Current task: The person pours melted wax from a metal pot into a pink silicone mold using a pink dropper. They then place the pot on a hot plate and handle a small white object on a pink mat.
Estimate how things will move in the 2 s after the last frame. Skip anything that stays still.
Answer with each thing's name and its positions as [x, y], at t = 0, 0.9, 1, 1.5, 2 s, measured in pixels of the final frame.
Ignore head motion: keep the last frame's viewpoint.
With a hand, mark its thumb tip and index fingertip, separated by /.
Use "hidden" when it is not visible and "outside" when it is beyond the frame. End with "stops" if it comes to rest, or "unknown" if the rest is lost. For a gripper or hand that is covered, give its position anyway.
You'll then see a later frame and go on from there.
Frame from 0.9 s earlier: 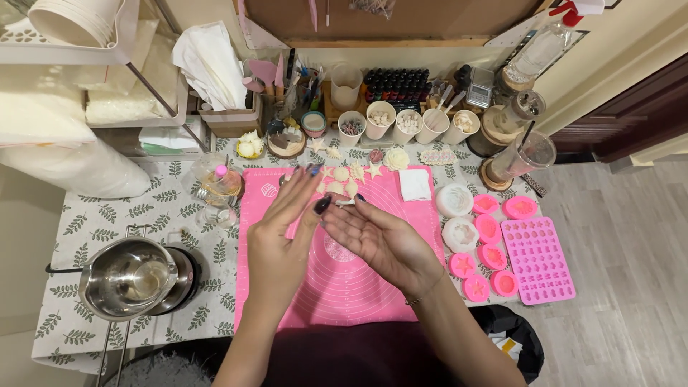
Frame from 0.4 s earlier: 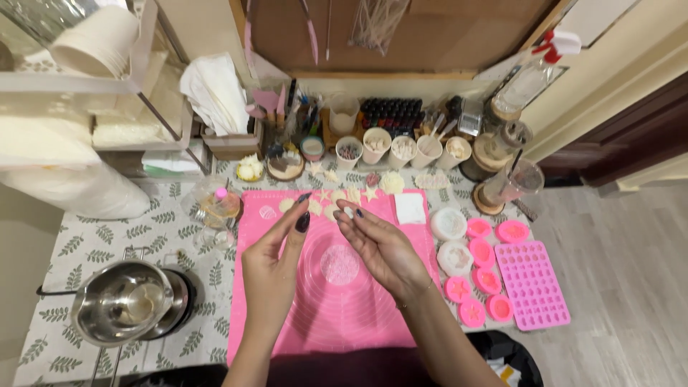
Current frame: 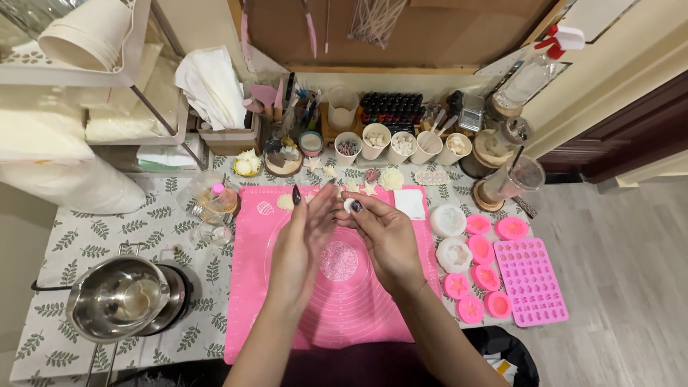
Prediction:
small white wax piece: [349, 205] [307, 226] [310, 227] [310, 227] [304, 228]
left hand: [301, 198]/[328, 186] [268, 180]/[326, 159] [263, 179]/[326, 155] [255, 178]/[325, 147] [247, 179]/[317, 146]
right hand: [357, 211]/[347, 196] [350, 226]/[329, 191] [351, 227]/[324, 197] [317, 265]/[314, 229] [325, 254]/[313, 229]

